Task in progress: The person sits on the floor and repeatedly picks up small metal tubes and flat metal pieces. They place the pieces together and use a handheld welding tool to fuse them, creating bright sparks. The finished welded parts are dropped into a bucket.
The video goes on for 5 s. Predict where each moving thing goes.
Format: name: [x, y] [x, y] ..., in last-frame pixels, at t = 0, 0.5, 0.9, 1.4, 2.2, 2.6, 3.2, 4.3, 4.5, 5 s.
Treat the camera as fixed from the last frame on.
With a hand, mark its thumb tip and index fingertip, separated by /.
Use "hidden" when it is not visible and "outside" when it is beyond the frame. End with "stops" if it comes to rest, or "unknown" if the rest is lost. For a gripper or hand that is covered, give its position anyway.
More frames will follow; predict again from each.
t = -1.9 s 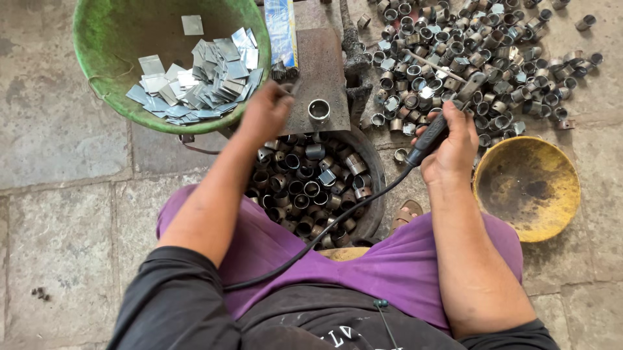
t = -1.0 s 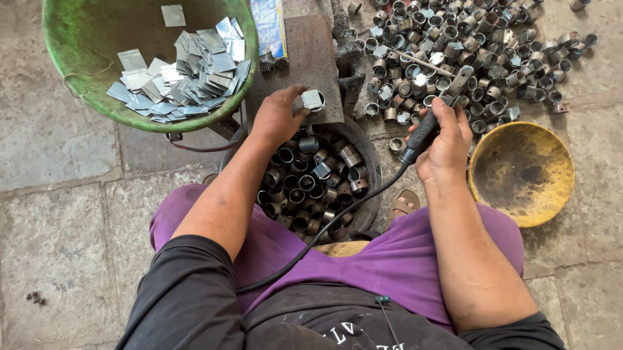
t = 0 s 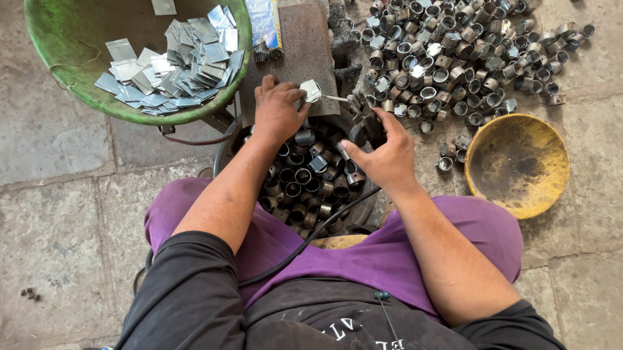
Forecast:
black welding electrode holder: [367, 122] [363, 125] [362, 123] [361, 122] [370, 120] [360, 120] [350, 121] [442, 111] [439, 105] [457, 101]
short metal tube: [311, 94] [311, 94] [311, 94] [311, 94] [311, 94] [311, 94] [311, 94] [311, 94] [317, 95] [324, 75]
square metal plate: [311, 90] [313, 90] [315, 90] [317, 89] [314, 88] [319, 91] [319, 91] [319, 91] [318, 92] [318, 73]
left hand: [307, 105]/[304, 95] [310, 105]/[309, 98] [312, 105]/[310, 99] [312, 106]/[310, 99] [313, 109]/[310, 96] [306, 105]/[307, 82] [289, 85]/[288, 54] [308, 106]/[317, 59] [314, 112]/[326, 63] [323, 95]/[310, 52]
right hand: [342, 144]/[371, 112] [339, 144]/[368, 112] [340, 144]/[368, 112] [340, 143]/[368, 111] [344, 131]/[376, 104] [333, 139]/[367, 104] [325, 143]/[356, 107] [481, 93]/[450, 98] [465, 88]/[441, 93] [496, 79]/[457, 84]

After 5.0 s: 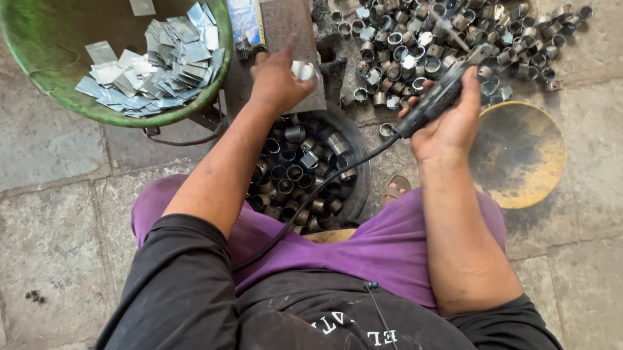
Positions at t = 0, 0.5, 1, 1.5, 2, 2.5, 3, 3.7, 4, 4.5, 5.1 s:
black welding electrode holder: [443, 94] [451, 95] [424, 95] [429, 95] [433, 103] [429, 104] [424, 102] [404, 105] [401, 105] [383, 109] [363, 117]
short metal tube: hidden hidden hidden [302, 124] [294, 97] [301, 98] stops
left hand: [311, 91]/[296, 48] [315, 137]/[308, 112] [285, 177]/[274, 163] [303, 129]/[297, 115] [291, 91]/[284, 79] [203, 65]/[200, 54] [194, 62]/[195, 60] [303, 107]/[297, 81] [304, 113]/[295, 80] [301, 113]/[292, 75] [303, 111]/[303, 104]
right hand: [480, 71]/[442, 77] [496, 69]/[456, 67] [454, 71]/[428, 76] [454, 72]/[430, 81] [455, 77]/[437, 84] [449, 82]/[431, 89] [439, 82]/[426, 89] [395, 101]/[402, 92] [387, 101]/[397, 89] [362, 121]/[387, 93] [335, 146]/[365, 105]

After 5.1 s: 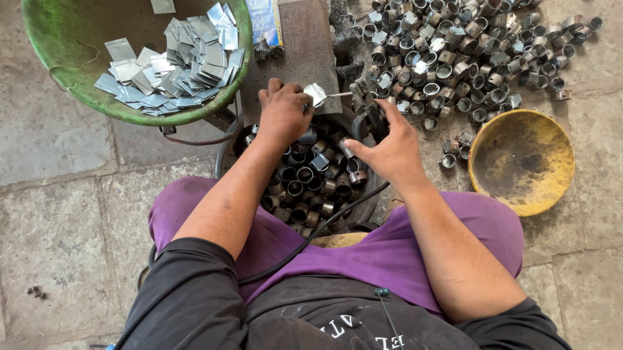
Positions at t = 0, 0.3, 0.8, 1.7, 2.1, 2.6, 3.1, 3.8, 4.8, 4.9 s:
black welding electrode holder: [371, 118] [364, 118] [367, 121] [360, 118] [344, 118] [342, 121] [353, 115] [441, 92] [476, 84] [468, 86]
left hand: [310, 110]/[310, 104] [310, 111]/[309, 105] [307, 118]/[307, 104] [298, 95]/[300, 69] [293, 83]/[293, 62] [291, 83]/[292, 61] [288, 79]/[283, 45] [310, 110]/[325, 63] [261, 143]/[262, 137] [262, 142]/[262, 136]
right hand: [343, 146]/[373, 106] [342, 145]/[371, 102] [345, 144]/[365, 110] [336, 140]/[369, 99] [322, 144]/[349, 104] [321, 144]/[347, 104] [334, 133]/[354, 104] [473, 75]/[439, 84] [516, 80]/[476, 73] [506, 78]/[466, 74]

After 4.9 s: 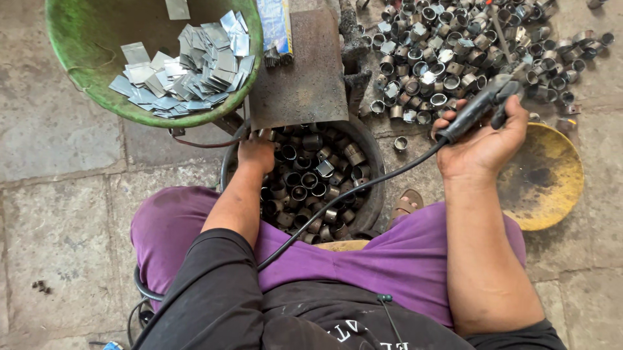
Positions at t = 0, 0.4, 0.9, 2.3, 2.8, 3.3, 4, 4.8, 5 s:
black welding electrode holder: [480, 107] [475, 108] [476, 108] [467, 105] [438, 114] [408, 114] [381, 125] [361, 130] [360, 131]
short metal tube: [266, 135] [320, 141] [314, 105] stops
left hand: [271, 153]/[271, 146] [311, 157]/[323, 151] [313, 105]/[309, 89] [235, 56]/[238, 33] [315, 115]/[309, 87] [317, 119]/[307, 80] [317, 118]/[304, 78] [320, 120]/[316, 110] [320, 120]/[315, 110]
right hand: [519, 100]/[478, 94] [513, 101]/[471, 99] [513, 101]/[475, 97] [495, 99]/[461, 99] [438, 111]/[431, 113] [386, 124]/[405, 108] [352, 143]/[388, 113] [342, 152]/[370, 122] [342, 153]/[370, 122]

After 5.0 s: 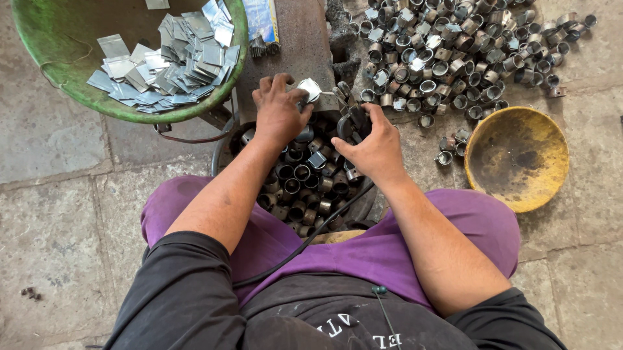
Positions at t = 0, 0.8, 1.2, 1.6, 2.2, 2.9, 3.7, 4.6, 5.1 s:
black welding electrode holder: [352, 119] [353, 119] [355, 121] [354, 119] [362, 114] [336, 118] [342, 126] [450, 90] [522, 89]
short metal tube: [308, 93] [308, 93] [308, 93] [308, 93] [308, 93] [308, 93] hidden [324, 124] hidden
square metal plate: [308, 89] [309, 90] [309, 90] [309, 89] [309, 89] [309, 89] hidden [325, 119] hidden
left hand: [310, 110]/[305, 99] [310, 112]/[306, 99] [308, 110]/[307, 96] [307, 107]/[304, 91] [300, 97]/[298, 77] [283, 75]/[277, 55] [278, 73]/[275, 47] [316, 141]/[329, 103] [342, 171]/[337, 155]
right hand: [335, 142]/[362, 109] [335, 142]/[362, 109] [335, 143]/[361, 112] [334, 142]/[361, 111] [335, 128]/[372, 92] [316, 143]/[344, 102] [322, 137]/[341, 107] [465, 74]/[452, 84] [538, 84]/[535, 78]

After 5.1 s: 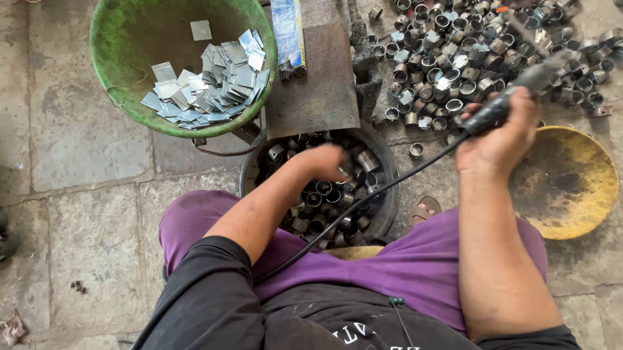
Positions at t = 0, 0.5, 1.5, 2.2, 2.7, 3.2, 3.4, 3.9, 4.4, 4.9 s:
black welding electrode holder: [508, 97] [380, 93] [408, 91] [412, 103] [411, 102] [408, 103] [406, 104] [405, 104] [395, 98] [380, 112]
short metal tube: hidden hidden [310, 123] [307, 104] stops
square metal plate: hidden hidden hidden hidden hidden hidden hidden hidden [292, 99] [311, 107]
left hand: [346, 183]/[343, 168] [318, 171]/[306, 159] [306, 126]/[305, 114] [303, 108]/[304, 98] [291, 100]/[293, 89] [211, 79]/[225, 73] [207, 80]/[220, 75] [208, 87]/[217, 83] [291, 115]/[287, 93] [309, 121]/[300, 95]
right hand: [520, 91]/[522, 87] [355, 117]/[396, 80] [401, 101]/[413, 89] [414, 102]/[416, 98] [413, 102]/[415, 96] [411, 103]/[413, 98] [408, 104]/[411, 99] [406, 103]/[410, 97] [385, 116]/[408, 94] [362, 138]/[391, 100]

